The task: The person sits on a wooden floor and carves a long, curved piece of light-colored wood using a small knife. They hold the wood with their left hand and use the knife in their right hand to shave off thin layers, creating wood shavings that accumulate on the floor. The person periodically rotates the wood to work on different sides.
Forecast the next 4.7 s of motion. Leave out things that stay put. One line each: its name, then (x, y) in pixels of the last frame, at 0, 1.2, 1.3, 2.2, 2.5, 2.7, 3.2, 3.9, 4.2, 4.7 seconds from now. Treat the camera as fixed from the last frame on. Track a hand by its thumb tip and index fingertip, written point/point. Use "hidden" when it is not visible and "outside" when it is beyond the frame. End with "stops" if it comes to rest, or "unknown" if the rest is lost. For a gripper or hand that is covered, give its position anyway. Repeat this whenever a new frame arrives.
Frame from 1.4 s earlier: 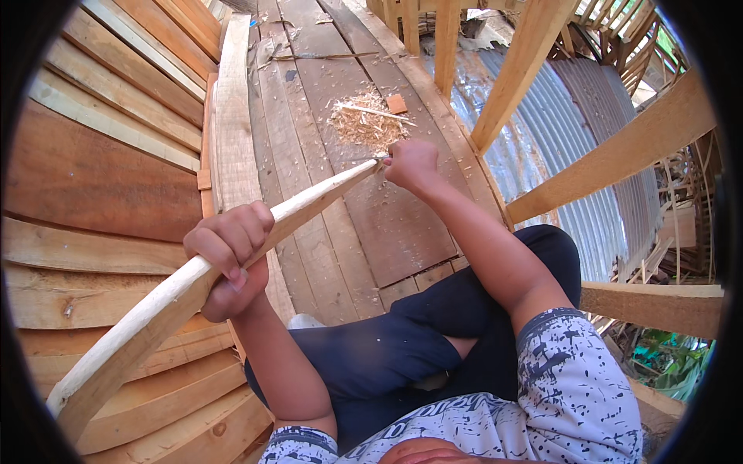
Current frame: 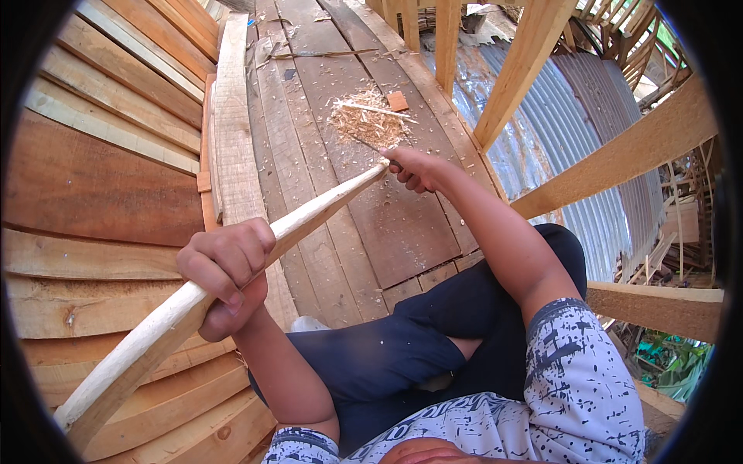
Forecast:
long curved light-colored wood piece: (282, 230) (276, 232) (277, 232) (260, 238) (255, 243) (263, 239) (274, 227) (285, 223) (248, 235) (258, 212)
small carving knife: (381, 153) (373, 157) (373, 157) (356, 167) (326, 182) (365, 169) (340, 145) (328, 186) (317, 185) (338, 155)
left hand: (244, 302)/(232, 299) (245, 299)/(232, 293) (245, 298)/(231, 292) (225, 293)/(211, 283) (221, 297)/(206, 285) (219, 292)/(206, 280) (243, 301)/(237, 292) (251, 297)/(232, 279) (216, 281)/(209, 254) (197, 263)/(213, 260)
right hand: (381, 150)/(402, 168) (380, 159)/(400, 181) (379, 161)/(398, 184) (369, 177)/(384, 191) (351, 185)/(376, 198) (360, 174)/(384, 189) (354, 148)/(365, 173) (344, 167)/(358, 194) (331, 174)/(354, 199) (344, 169)/(355, 182)

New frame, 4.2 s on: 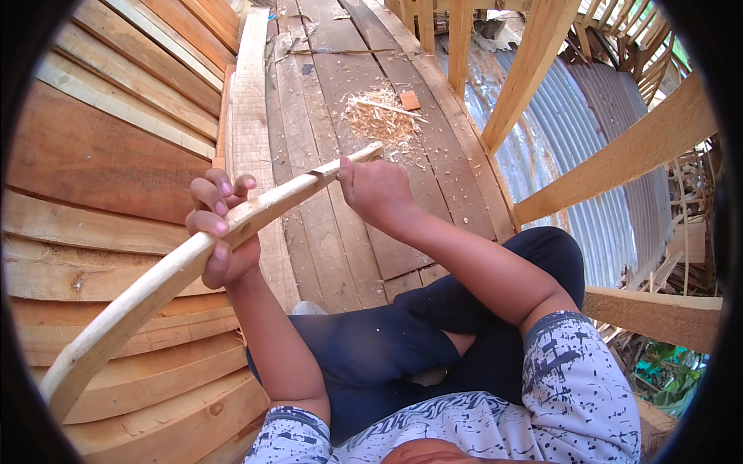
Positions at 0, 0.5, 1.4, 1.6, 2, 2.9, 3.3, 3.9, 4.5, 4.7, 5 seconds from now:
long curved light-colored wood piece: (258, 211) (268, 191) (280, 221) (283, 219) (277, 219) (256, 231) (266, 223) (246, 218) (231, 229) stops
small carving knife: (325, 175) (347, 149) (305, 195) (352, 175) (355, 175) (310, 200) (320, 191) (357, 166) (315, 184) (312, 185) (306, 183)
left hand: (225, 251)/(221, 227) (209, 232)/(224, 233) (245, 287)/(233, 283) (241, 290)/(228, 287) (238, 284)/(230, 282) (220, 289)/(215, 286) (229, 291)/(221, 286) (185, 251)/(196, 261) (166, 257)/(181, 266) (163, 249)/(179, 259) (162, 239)/(180, 251)
right hand: (339, 165)/(359, 191) (352, 162)/(362, 176) (332, 175)/(344, 205) (358, 171)/(367, 192) (362, 175)/(374, 194) (341, 182)/(352, 205) (343, 177)/(352, 201) (350, 173)/(365, 196) (325, 186)/(346, 211) (318, 186)/(339, 211) (312, 192)/(335, 214)

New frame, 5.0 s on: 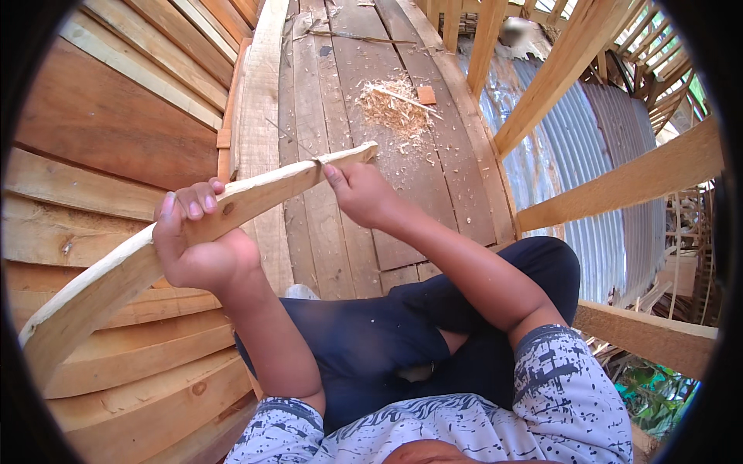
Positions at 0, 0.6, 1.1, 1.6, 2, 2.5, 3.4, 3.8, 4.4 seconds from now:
long curved light-colored wood piece: (237, 203) (242, 193) (248, 199) (254, 195) (250, 200) (253, 200) (251, 199) (266, 192) (254, 196)
small carving knife: (318, 162) (352, 150) (295, 172) (332, 156) (317, 167) (311, 171) (304, 176) (356, 152) (338, 159)
left hand: (163, 204)/(181, 219) (165, 179)/(186, 198) (174, 208)/(194, 229) (175, 206)/(194, 225) (179, 217)/(196, 229) (185, 217)/(200, 230) (181, 216)/(198, 231) (187, 216)/(204, 230) (177, 209)/(198, 226)
right hand: (324, 172)/(343, 198) (350, 156)/(364, 184) (323, 172)/(342, 199) (338, 167)/(359, 191) (331, 173)/(356, 196) (335, 174)/(356, 195) (332, 177)/(352, 198) (355, 162)/(368, 182) (349, 167)/(363, 186)

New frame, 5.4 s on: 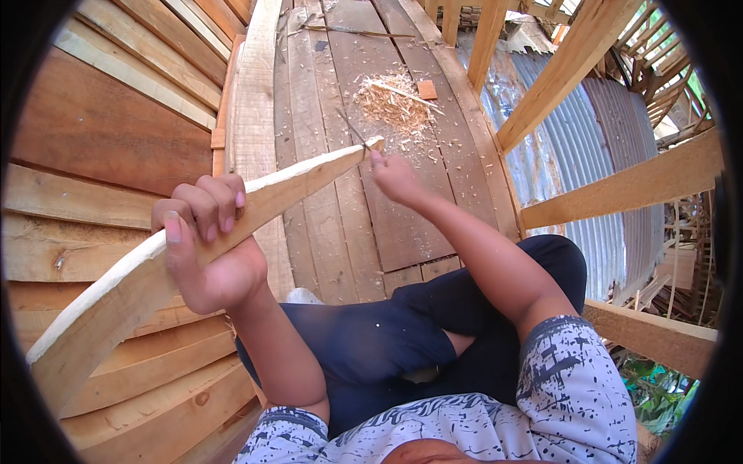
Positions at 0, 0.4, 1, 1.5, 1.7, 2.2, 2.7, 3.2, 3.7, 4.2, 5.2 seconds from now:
long curved light-colored wood piece: (252, 202) (245, 207) (252, 208) (247, 202) (244, 208) (260, 223) (273, 218) (260, 225) (265, 219) (268, 215) (256, 213)
small carving knife: (365, 145) (333, 158) (329, 161) (370, 148) (347, 156) (355, 163) (394, 159) (319, 188) (363, 166) (380, 159) (353, 161)
left hand: (171, 227)/(190, 241) (165, 228)/(187, 246) (173, 238)/(191, 250) (162, 234)/(184, 246) (171, 253)/(187, 255) (207, 295)/(209, 287) (231, 296)/(222, 281) (228, 295)/(215, 284) (225, 285)/(215, 276) (214, 267)/(211, 261) (204, 255)/(201, 249)
right hand: (361, 157)/(370, 181) (340, 166)/(352, 187) (348, 158)/(360, 180) (371, 155)/(380, 178) (366, 156)/(379, 178) (366, 163)/(386, 183) (391, 165)/(410, 181) (344, 183)/(366, 202) (360, 170)/(377, 191) (375, 168)/(393, 191) (357, 167)/(374, 191)

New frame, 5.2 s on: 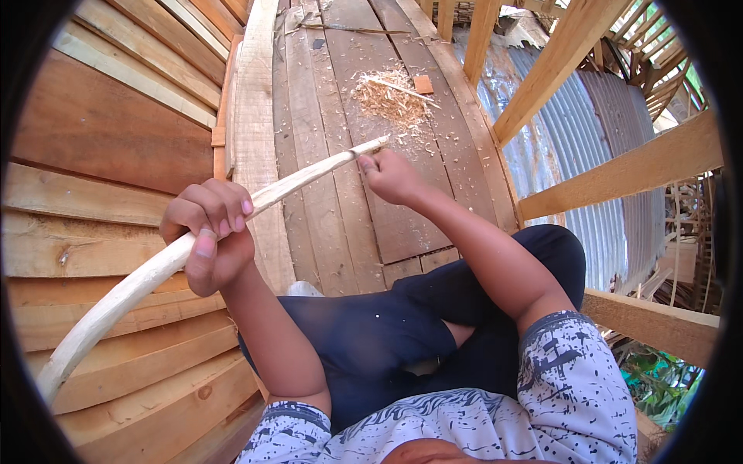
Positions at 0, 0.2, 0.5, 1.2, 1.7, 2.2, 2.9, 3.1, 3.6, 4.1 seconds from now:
small carving knife: (354, 154) (327, 163) (340, 160) (348, 157) (369, 153) (322, 180) (343, 155) (363, 158) (341, 175) (325, 178)
left hand: (209, 241)/(206, 236) (207, 243)/(203, 240) (209, 245)/(205, 240) (208, 240)/(206, 235) (227, 267)/(217, 258) (228, 277)/(215, 266) (236, 276)/(220, 262) (241, 282)/(224, 265) (234, 282)/(217, 273) (232, 283)/(215, 273)
right hand: (358, 160)/(374, 184) (342, 162)/(363, 188) (349, 161)/(369, 187) (357, 155)/(376, 183) (367, 162)/(388, 181) (341, 177)/(372, 192) (354, 156)/(377, 182) (369, 147)/(384, 173) (352, 162)/(364, 182) (357, 158)/(366, 181)

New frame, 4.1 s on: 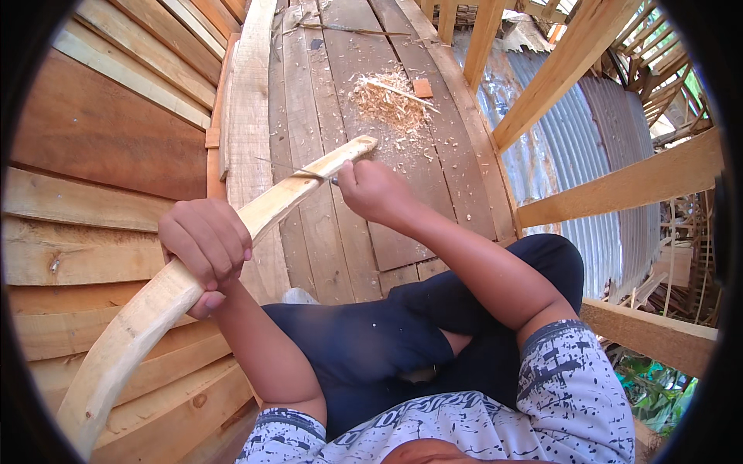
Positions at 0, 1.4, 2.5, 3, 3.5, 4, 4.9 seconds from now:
long curved light-colored wood piece: (257, 216) (254, 214) (231, 220) stops
small carving knife: (327, 179) (367, 160) (323, 176) (366, 157) (344, 163) (351, 158) (344, 161)
left hand: (228, 295)/(210, 284) (170, 271)/(177, 238) (155, 246)/(167, 241) (154, 242)/(167, 237) (155, 247)/(168, 239) (156, 247)/(169, 239) (153, 238)/(166, 233)
right hand: (362, 159)/(369, 183) (369, 156)/(373, 184) (340, 173)/(357, 199) (365, 166)/(373, 184) (358, 165)/(363, 173) (354, 171)/(366, 188) (349, 175)/(360, 188)

